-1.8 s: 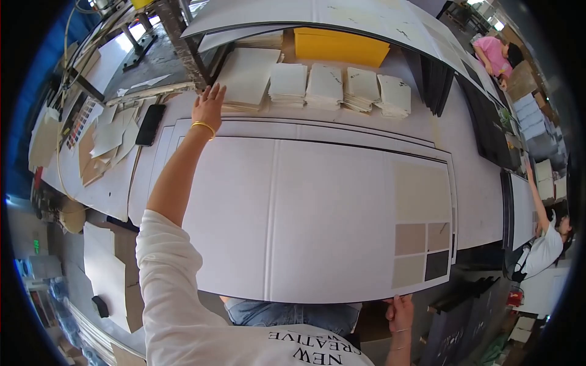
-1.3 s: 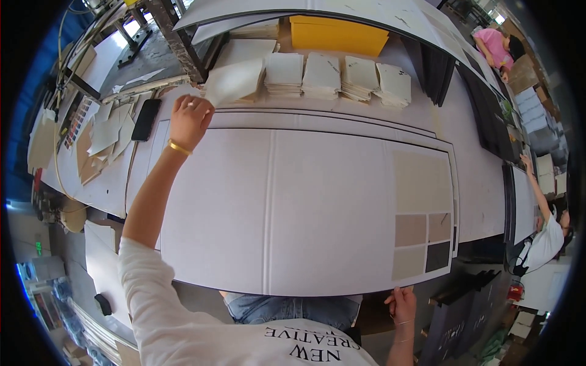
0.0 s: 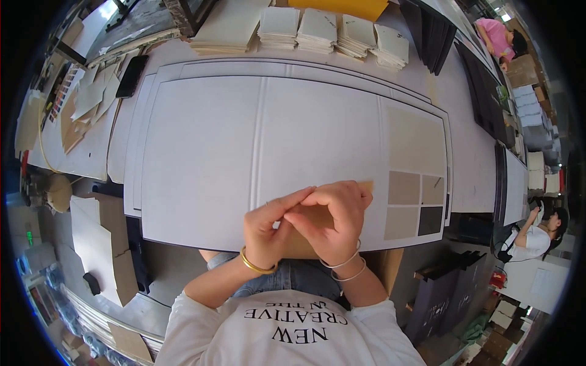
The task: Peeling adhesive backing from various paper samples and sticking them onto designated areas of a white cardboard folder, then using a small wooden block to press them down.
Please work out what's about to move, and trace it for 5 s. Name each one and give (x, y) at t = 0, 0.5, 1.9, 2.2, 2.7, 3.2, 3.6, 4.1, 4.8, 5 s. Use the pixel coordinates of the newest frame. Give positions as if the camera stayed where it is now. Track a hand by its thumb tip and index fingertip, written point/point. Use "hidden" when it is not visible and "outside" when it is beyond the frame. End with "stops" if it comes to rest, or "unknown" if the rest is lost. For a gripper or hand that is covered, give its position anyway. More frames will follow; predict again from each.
cream adhesive sample sheet: hidden hidden hidden hidden hidden (318, 234) (312, 267) (387, 223) (306, 229) (315, 209)
brown backing paper: (316, 224) (329, 225) (328, 224) (329, 225) (334, 219) (327, 244) (332, 223) (346, 214) (361, 205) (369, 214)
left hand: (294, 207)/(304, 188) (298, 221)/(313, 196) (297, 221)/(311, 194) (300, 216)/(311, 186) (299, 213)/(306, 184) (304, 213)/(311, 211) (300, 218)/(292, 226) (234, 180)/(217, 183) (212, 208)/(206, 213) (221, 187)/(220, 179)
right hand: (288, 212)/(308, 207) (306, 213)/(314, 211) (306, 212)/(314, 210) (308, 211)/(313, 209) (305, 211)/(315, 210) (315, 215)/(323, 214) (336, 213)/(338, 184) (375, 182)/(376, 181) (375, 223)/(388, 203) (382, 221)/(391, 214)

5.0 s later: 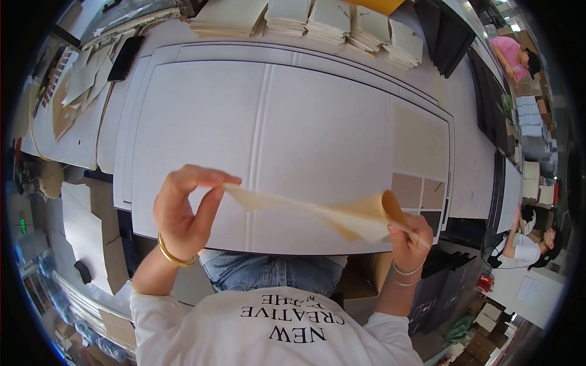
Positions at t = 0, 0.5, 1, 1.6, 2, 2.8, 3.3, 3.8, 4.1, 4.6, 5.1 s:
cream adhesive sample sheet: (316, 212) (348, 122) (329, 116) (329, 115) (328, 115) (332, 122) (323, 114) (324, 116) (326, 116) (327, 116) (333, 119)
brown backing paper: (371, 218) (379, 189) (376, 184) (379, 185) (379, 184) (376, 183) (377, 183) (377, 183) (377, 183) (374, 183) (372, 180)
left hand: (216, 187)/(214, 180) (246, 150)/(257, 129) (271, 197)/(285, 159) stops
right hand: (384, 226)/(393, 220) (402, 139)/(398, 134) (388, 132)/(384, 127) (391, 132)/(388, 127) (392, 132)/(388, 127) (387, 130)/(384, 125) unknown

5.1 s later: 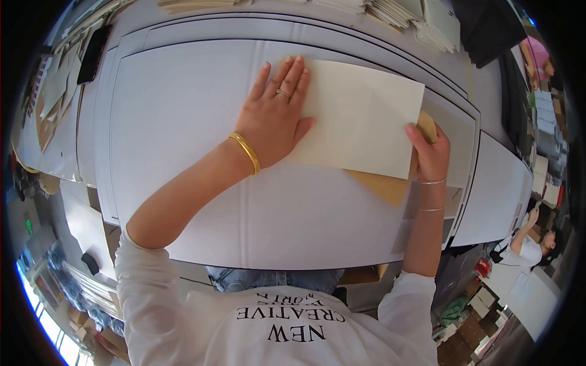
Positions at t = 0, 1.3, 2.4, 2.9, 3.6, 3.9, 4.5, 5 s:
brown backing paper: (386, 185) (413, 154) (459, 156) (450, 156) (450, 146) (463, 153) (367, 239) hidden
left hand: (310, 115)/(306, 70) (354, 164)/(373, 128) (381, 114)/(396, 84) (371, 101)/(384, 67) (296, 118)/(299, 74) (375, 205)/(391, 170) (275, 177)/(287, 136) (237, 170)/(227, 133)
right hand: (407, 126)/(411, 117) (429, 144)/(432, 142) (472, 160)/(469, 148) (466, 154)/(466, 145) (467, 149)/(467, 143) (477, 169)/(478, 162) (367, 251)/(363, 246) (468, 231)/(464, 226)

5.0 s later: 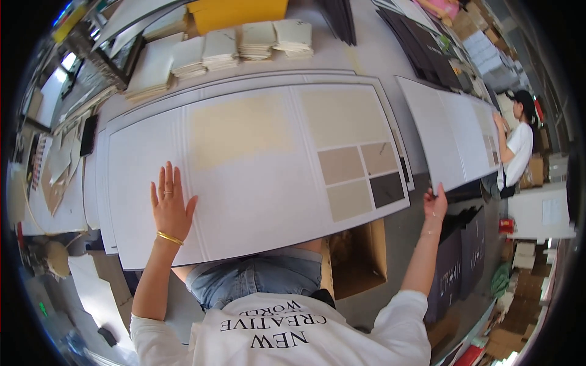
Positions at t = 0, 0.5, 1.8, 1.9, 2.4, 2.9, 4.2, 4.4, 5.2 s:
white cardboard folder with swatches: (455, 135) (359, 161) (250, 169) stops
cream adhesive sample sheet: hidden (134, 71) (133, 67) (140, 65) (96, 102) (200, 222) hidden hidden (247, 231)
brown backing paper: hidden hidden hidden hidden hidden (227, 224) (244, 224) (244, 225) (259, 244)
left hand: (192, 197)/(177, 169) (291, 199)/(291, 180) (133, 99)/(137, 90) (137, 96)/(140, 95) (142, 149)/(139, 146) (183, 201)/(189, 195) (225, 220)/(230, 197) (226, 221)/(228, 196) (241, 217)/(238, 206)
right hand: (439, 183)/(434, 181) (332, 254)/(318, 245) (308, 247)/(304, 264) (313, 245)/(310, 262) (282, 243)/(300, 207) (251, 202)/(256, 183) (227, 211)/(233, 207) (226, 213)/(234, 207) (249, 218)/(253, 213)

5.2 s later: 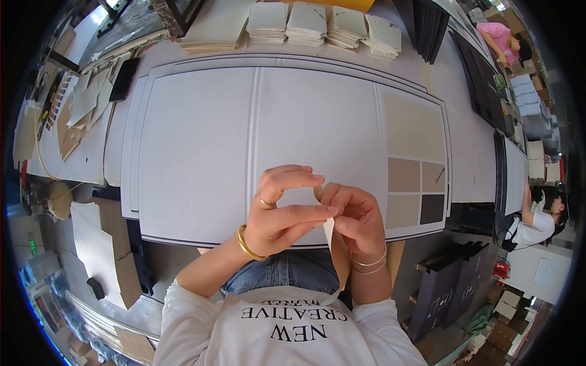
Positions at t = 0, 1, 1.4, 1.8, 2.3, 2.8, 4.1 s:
cream adhesive sample sheet: (331, 236) (356, 187) (272, 212) (252, 196) (303, 197) (309, 218) (326, 113)
brown backing paper: (340, 252) (345, 216) (346, 205) (330, 208) (363, 199) (361, 231) (380, 171)
left hand: (321, 217)/(328, 209) (231, 175)/(216, 177) (186, 176)/(176, 173) (169, 166)/(168, 152) (205, 187)/(199, 173) (218, 204)/(212, 200) (274, 192)/(281, 153)
right hand: (334, 222)/(338, 218) (379, 179)/(384, 177) (354, 210)/(368, 168) (333, 212)/(347, 182) (371, 202)/(355, 193) (367, 217)/(377, 183) (381, 128)/(378, 124)

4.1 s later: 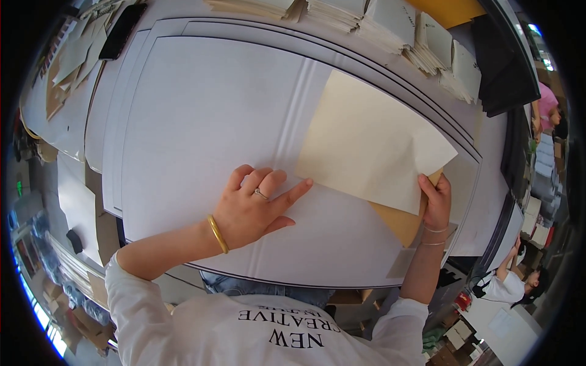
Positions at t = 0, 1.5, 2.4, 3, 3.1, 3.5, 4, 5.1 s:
brown backing paper: (403, 220) (407, 222) (407, 223) (406, 221) (406, 221) (404, 220) (402, 218) (394, 209)
left hand: (287, 219)/(309, 184) (291, 222)/(309, 184) (292, 221)/(309, 182) (290, 219)/(306, 179) (291, 218)/(305, 180) (288, 220)/(307, 179) (317, 124)/(331, 86) (316, 185)/(341, 148)
right hand: (422, 175)/(419, 168) (426, 174)/(422, 168) (426, 174)/(423, 166) (425, 172)/(421, 164) (425, 173)/(421, 163) (423, 172)/(420, 164) (421, 171)/(417, 162) (415, 165)/(411, 155)

